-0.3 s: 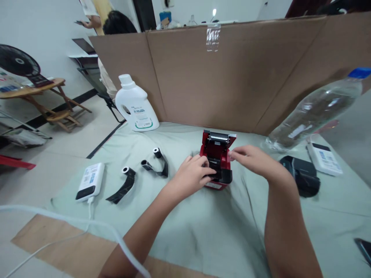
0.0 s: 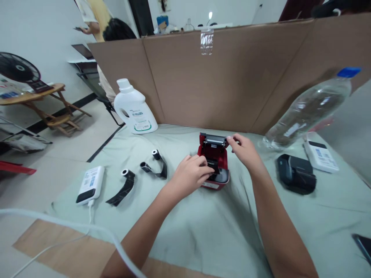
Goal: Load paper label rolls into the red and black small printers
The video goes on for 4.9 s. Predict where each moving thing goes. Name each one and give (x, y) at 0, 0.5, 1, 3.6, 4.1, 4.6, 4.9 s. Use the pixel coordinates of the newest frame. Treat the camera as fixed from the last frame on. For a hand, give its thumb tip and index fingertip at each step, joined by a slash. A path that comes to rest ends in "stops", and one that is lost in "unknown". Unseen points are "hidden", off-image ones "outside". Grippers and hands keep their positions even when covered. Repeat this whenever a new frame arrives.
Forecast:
left hand: (210, 173)/(213, 173) (201, 158)/(203, 142) (202, 163)/(200, 146) unknown
right hand: (227, 137)/(227, 145) (225, 163)/(227, 148) (223, 165)/(229, 150) (227, 165)/(227, 154) (228, 165)/(225, 154) unknown

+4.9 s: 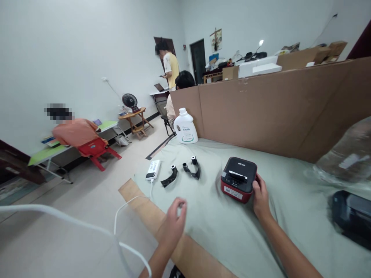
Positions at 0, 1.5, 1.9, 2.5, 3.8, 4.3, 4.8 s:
red and black label printer: (238, 179) (186, 147) stops
small black printer: (352, 218) (352, 218) (352, 218) (324, 199) (233, 184) stops
left hand: (186, 202)/(188, 204) (179, 142)/(180, 144) (194, 186)/(201, 182) (204, 216)/(210, 205) (222, 178)/(228, 171) stops
right hand: (255, 179)/(254, 171) (182, 151)/(185, 140) (260, 170)/(273, 160) (301, 199)/(352, 199) (246, 189)/(245, 181) stops

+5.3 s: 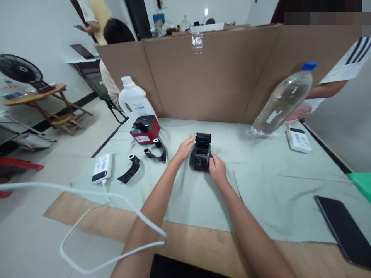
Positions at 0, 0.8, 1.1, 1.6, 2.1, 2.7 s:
black label roll with white core: (202, 151) (202, 147) (170, 172) (132, 182) (132, 208) (132, 208)
black label roll with white core: (148, 152) (148, 152) (148, 152) (148, 152) (151, 151) (160, 146)
left hand: (194, 143)/(198, 135) (200, 143)/(201, 139) (173, 158)/(172, 155) (146, 164)/(143, 166) (148, 154)/(151, 147) (160, 148)/(155, 135)

